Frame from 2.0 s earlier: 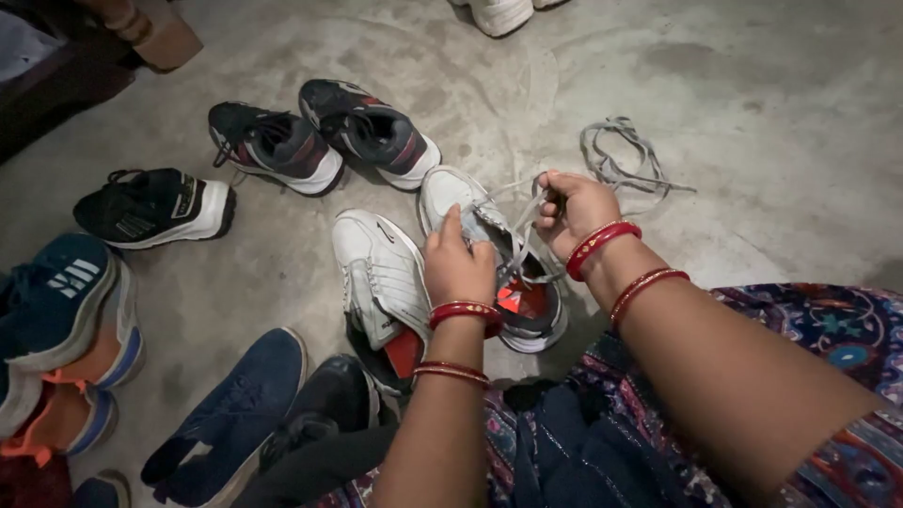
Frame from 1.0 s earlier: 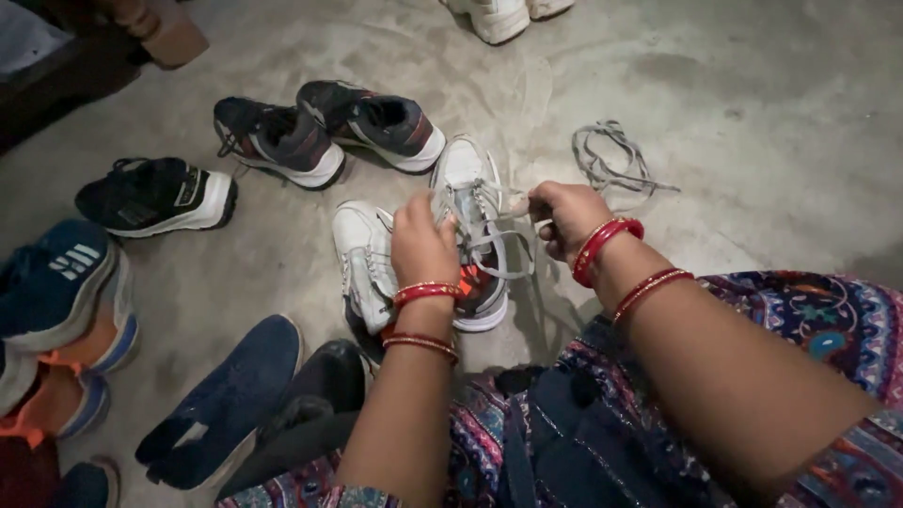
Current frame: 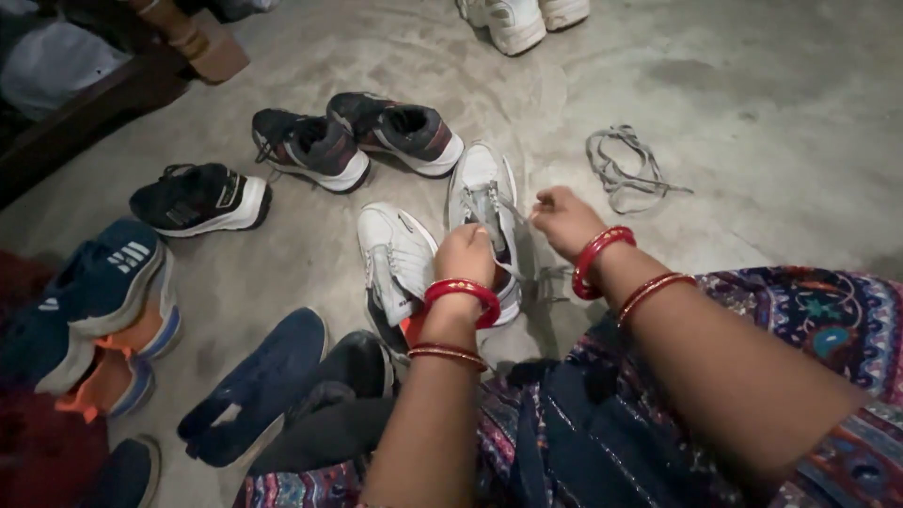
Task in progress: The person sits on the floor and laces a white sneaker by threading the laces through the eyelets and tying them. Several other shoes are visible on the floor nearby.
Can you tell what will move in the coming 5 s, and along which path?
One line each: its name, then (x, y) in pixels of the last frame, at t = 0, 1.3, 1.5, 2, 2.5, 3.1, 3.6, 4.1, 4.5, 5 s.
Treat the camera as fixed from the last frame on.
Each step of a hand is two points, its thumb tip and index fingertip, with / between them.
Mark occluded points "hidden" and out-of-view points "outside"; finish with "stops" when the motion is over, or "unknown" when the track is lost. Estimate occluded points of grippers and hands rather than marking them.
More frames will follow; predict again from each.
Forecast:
white sneaker with orange insole: (484, 223) (425, 263) stops
grey shoelace of the white sneaker: (505, 219) (475, 227) (476, 232) (478, 242) (435, 228) (464, 249) (457, 237) (447, 240) (471, 274) (499, 255)
left hand: (483, 226)/(483, 235) (478, 245)/(487, 258) (484, 258)/(497, 274) (473, 262)/(485, 277) (368, 224)/(387, 238) (458, 247)/(461, 269) (377, 238)/(386, 253) (352, 238)/(365, 251) (421, 255)/(425, 268) (483, 269)/(493, 244)
right hand: (532, 216)/(541, 196) (484, 222)/(478, 244) (483, 226)/(462, 246) (472, 236)/(473, 259) (497, 217)/(488, 228) (467, 227)/(460, 234) (517, 217)/(511, 212) (518, 220)/(519, 209) (500, 248)/(489, 254) (511, 249)/(511, 259)

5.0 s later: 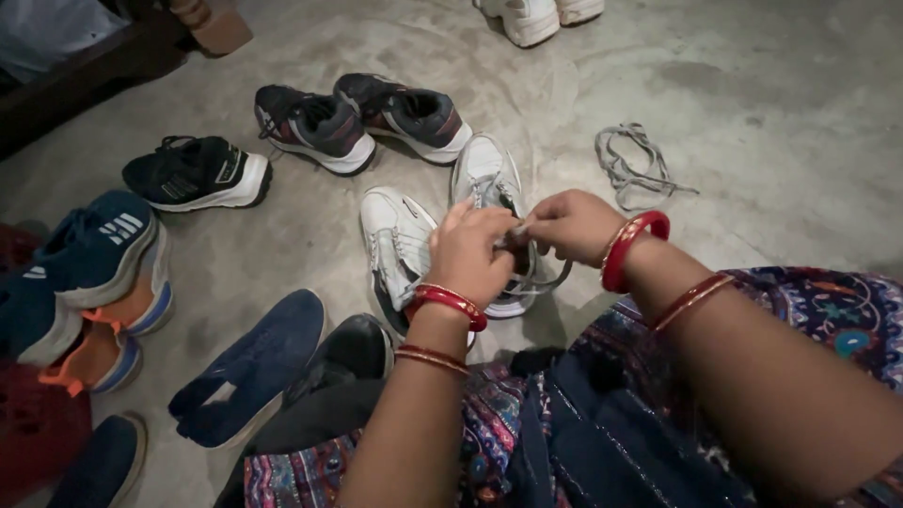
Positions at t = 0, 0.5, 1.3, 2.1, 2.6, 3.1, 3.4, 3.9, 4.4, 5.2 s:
grey shoelace of the white sneaker: (518, 237) (501, 224) (490, 246) (469, 225) (474, 238) (472, 251) (461, 246) (446, 231) (477, 228) (476, 231)
left hand: (502, 250)/(514, 225) (458, 207)/(482, 229) (485, 193)/(499, 213) (460, 137)/(478, 160) (440, 146)/(479, 161) (404, 130)/(435, 150) (405, 136)/(431, 152) (403, 147)/(431, 149) (443, 159)/(481, 153) (445, 167)/(477, 165)
right hand: (530, 232)/(528, 243) (507, 234)/(492, 254) (489, 191)/(503, 223) (470, 130)/(477, 161) (464, 149)/(462, 155) (479, 179)/(478, 186) (482, 205)/(479, 210) (486, 177)/(491, 177) (477, 207)/(473, 209) (484, 210)/(483, 214)

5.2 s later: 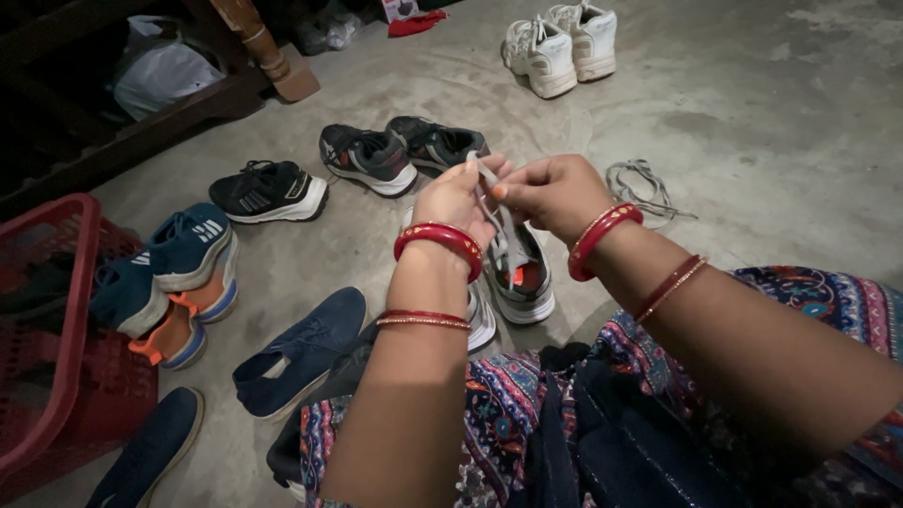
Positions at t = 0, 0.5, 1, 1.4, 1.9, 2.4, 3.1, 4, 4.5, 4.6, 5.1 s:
grey shoelace of the white sneaker: (495, 209) (518, 241) (490, 246) (496, 253) (500, 247) (506, 261) (490, 257) (514, 216) (510, 256) (505, 258) (504, 218)
left hand: (475, 159)/(498, 160) (373, 188)/(392, 178) (335, 226)/(345, 213) (480, 236)/(470, 242) (479, 255)/(474, 254) (513, 262)/(498, 275) (472, 239)/(465, 241) (507, 187)/(497, 192) (466, 217)/(464, 215) (469, 217)/(468, 208) (486, 215)/(480, 211)
right hand: (503, 189)/(502, 194) (652, 130)/(646, 135) (563, 240)/(590, 214) (534, 231)/(541, 225) (526, 247)/(525, 244) (516, 265)/(514, 263) (519, 247)/(512, 242) (527, 179)/(513, 184) (577, 174)/(569, 183) (545, 190)/(554, 192) (514, 219)/(525, 209)

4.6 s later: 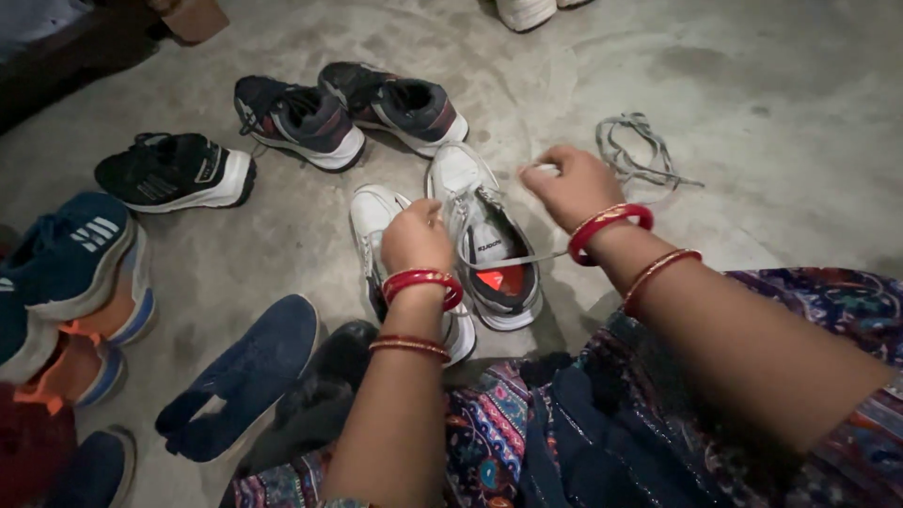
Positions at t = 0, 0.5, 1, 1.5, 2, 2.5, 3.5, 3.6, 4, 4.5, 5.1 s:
grey shoelace of the white sneaker: (487, 262) (481, 209) (478, 206) (477, 216) (566, 84) outside outside outside hidden outside (580, 42)
left hand: (437, 214)/(435, 202) (458, 207)/(450, 201) (446, 207)/(444, 205) (438, 185)/(429, 189) outside unknown
right hand: (531, 173)/(542, 171) (494, 211)/(507, 193) (506, 183)/(522, 184) (528, 160)/(519, 174) outside/(573, 0) unknown

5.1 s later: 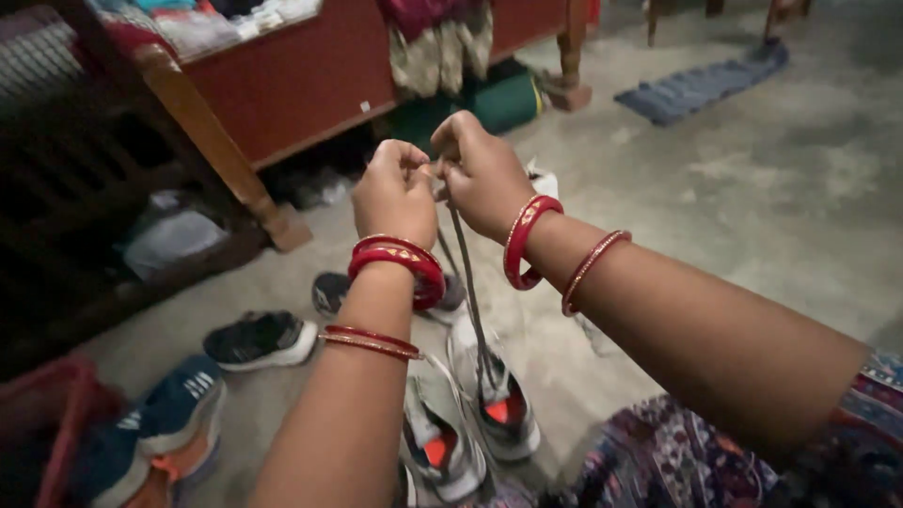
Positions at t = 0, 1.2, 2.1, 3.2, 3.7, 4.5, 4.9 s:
white sneaker with orange insole: (492, 388) (492, 388) (481, 367) (490, 375) (492, 371) (490, 371) (482, 368)
grey shoelace of the white sneaker: (467, 275) (466, 335) (476, 328) (498, 339) (502, 346) (512, 335) (509, 324)
left hand: (423, 162)/(420, 157) (442, 321)/(443, 321) (463, 324)/(460, 326) (483, 338)/(475, 322) (487, 358)/(451, 318) (472, 361)/(444, 312) (464, 358)/(434, 314)
right hand: (447, 158)/(440, 137) (483, 348)/(490, 336) (483, 339)/(483, 316) (504, 307)/(505, 307) (506, 332)/(512, 325) (517, 304)/(519, 300) (549, 293)/(542, 296)

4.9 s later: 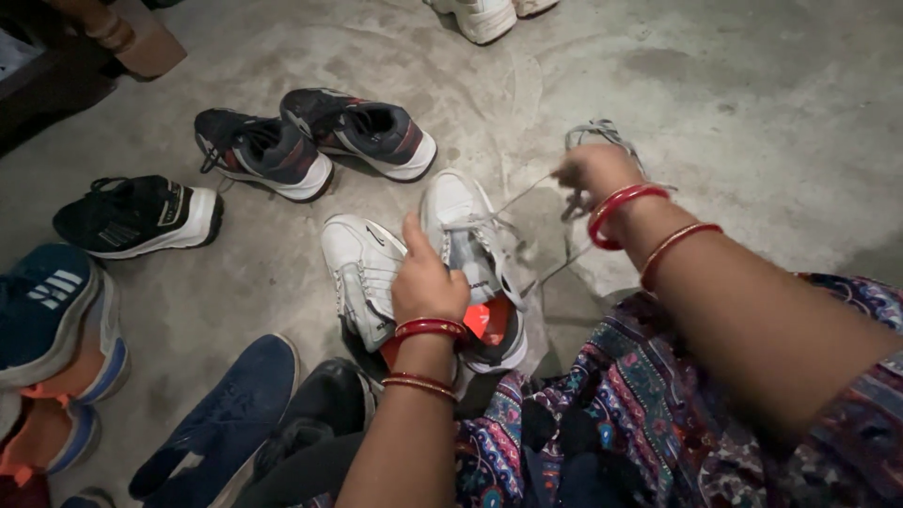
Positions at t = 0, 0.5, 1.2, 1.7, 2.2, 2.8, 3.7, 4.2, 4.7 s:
grey shoelace of the white sneaker: (508, 212) (498, 235) (493, 238) (498, 227) (493, 236) (481, 228) (477, 230) (476, 227) (457, 239)
left hand: (452, 272)/(403, 213) (461, 272)/(447, 212) (463, 278)/(474, 223) (463, 273)/(429, 211) (468, 272)/(435, 217) (460, 239)/(443, 223) (391, 234)/(397, 245) (419, 231)/(431, 221) (468, 234)/(459, 229)
right hand: (566, 165)/(555, 169) (505, 222)/(509, 218) (502, 236)/(510, 237) (537, 218)/(532, 198) (507, 241)/(504, 234) (509, 238)/(518, 219) (537, 214)/(531, 201) (522, 214)/(503, 202) (468, 232)/(470, 227)

